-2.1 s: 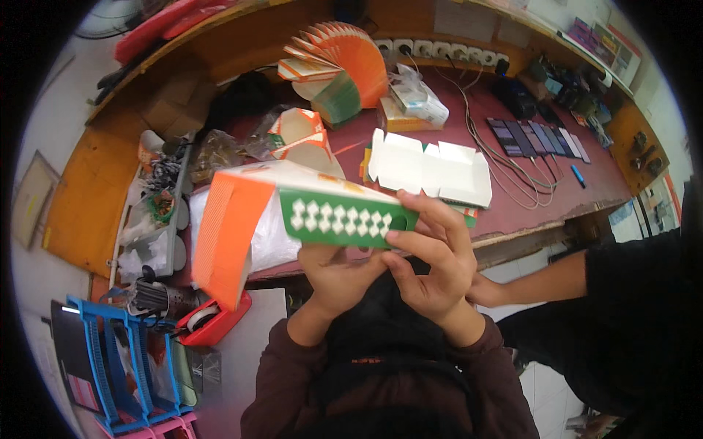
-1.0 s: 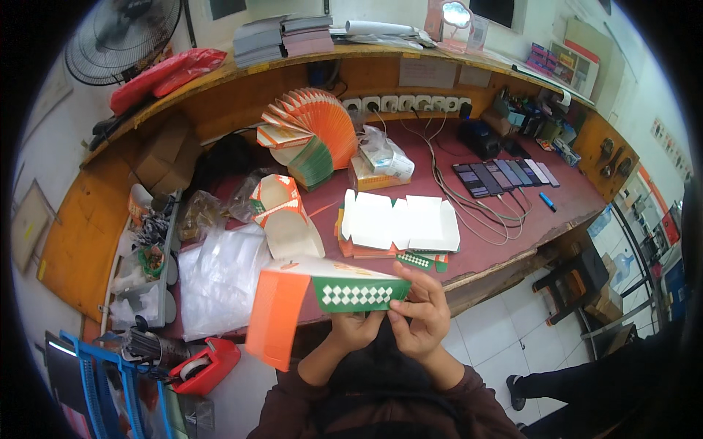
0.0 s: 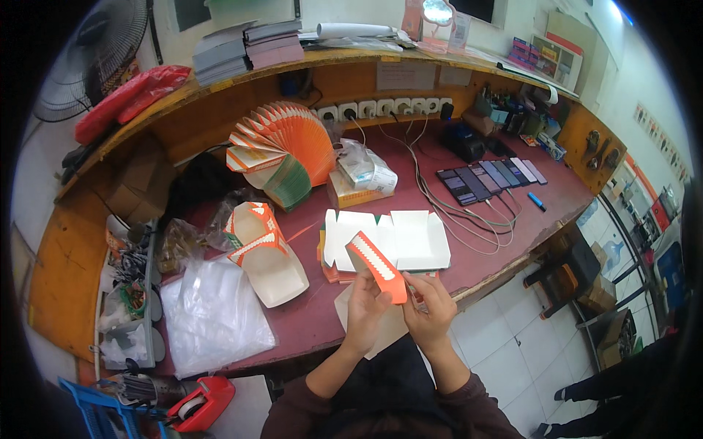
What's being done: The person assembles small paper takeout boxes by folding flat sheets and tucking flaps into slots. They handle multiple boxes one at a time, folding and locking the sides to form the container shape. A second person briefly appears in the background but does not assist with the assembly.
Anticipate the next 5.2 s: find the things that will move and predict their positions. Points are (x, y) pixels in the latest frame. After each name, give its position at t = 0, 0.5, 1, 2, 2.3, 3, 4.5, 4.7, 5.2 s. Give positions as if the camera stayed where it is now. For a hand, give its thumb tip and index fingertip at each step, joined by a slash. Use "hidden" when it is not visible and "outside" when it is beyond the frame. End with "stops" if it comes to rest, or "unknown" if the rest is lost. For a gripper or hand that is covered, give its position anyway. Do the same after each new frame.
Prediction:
orange, green and white paper takeout box: (371, 294) (370, 307) (353, 257) (350, 312) (352, 300) (362, 309) (397, 360) (395, 371) (406, 360)
left hand: (390, 292)/(382, 262) (401, 306)/(396, 302) (357, 281)/(354, 263) (392, 308)/(386, 290) (383, 300)/(377, 283) (388, 306)/(383, 295) (378, 324)/(367, 311) (372, 339)/(358, 340) (385, 363)/(393, 367)
right hand: (403, 288)/(407, 277) (407, 295)/(411, 299) (383, 313)/(380, 284) (408, 295)/(411, 289) (390, 312)/(388, 286) (419, 288)/(420, 286) (383, 340)/(391, 331) (384, 352)/(391, 343) (437, 322)/(431, 333)

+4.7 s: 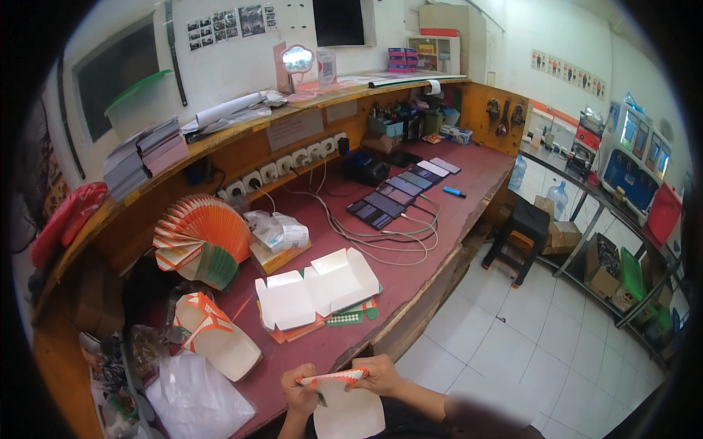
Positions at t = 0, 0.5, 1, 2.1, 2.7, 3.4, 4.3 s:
orange, green and white paper takeout box: (345, 401) (350, 389) (284, 376) (206, 337) stops
yellow, orange and white paper takeout box: (317, 289) (317, 289) (317, 289) (321, 288) (317, 283) (324, 259) (310, 326)
left hand: (317, 381)/(312, 385) (348, 396)/(362, 398) (279, 389)/(277, 384) (199, 369)/(170, 350) (326, 310)/(319, 302) (323, 283)/(329, 279) (338, 335)/(332, 323)
right hand: (344, 388)/(348, 378) (378, 346)/(379, 357) (327, 359)/(318, 351) (356, 280)/(364, 258) (360, 264)/(364, 263) (331, 305)/(337, 278) (340, 324)/(344, 319)

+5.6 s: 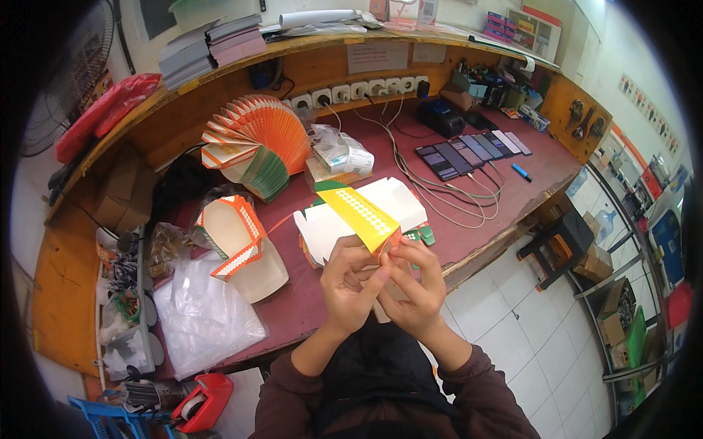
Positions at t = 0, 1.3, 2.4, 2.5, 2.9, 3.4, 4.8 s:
yellow, orange and white paper takeout box: (365, 225) (359, 244) (329, 261) (362, 248) (333, 263) (325, 269) (381, 256)
left hand: (387, 269)/(378, 250) (409, 282)/(397, 264) (382, 257)/(364, 239) (403, 281)/(394, 265) (384, 252)/(384, 237) (380, 258)/(381, 246) (372, 241)/(381, 227)
right hand: (385, 271)/(388, 260) (416, 251)/(417, 244) (383, 298)/(391, 271) (409, 269)/(415, 261) (413, 266)/(418, 258) (411, 266)/(405, 255) (409, 253)/(404, 244)

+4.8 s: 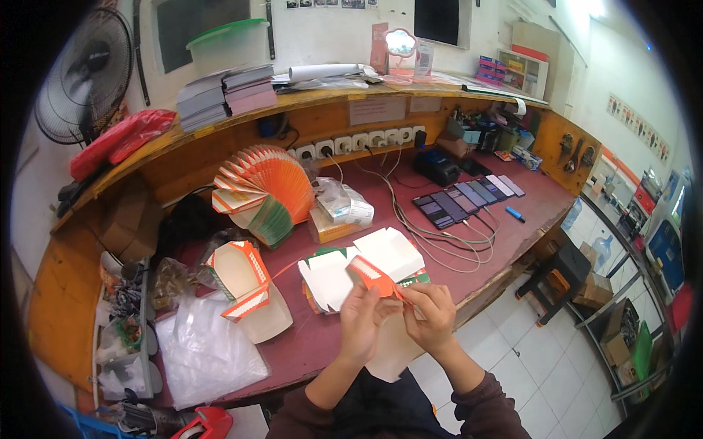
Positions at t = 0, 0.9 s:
yellow, orange and white paper takeout box: (381, 302) (346, 332)
left hand: (373, 288)/(381, 275) (384, 348)/(379, 336)
right hand: (407, 299)/(402, 291) (390, 346)/(395, 339)

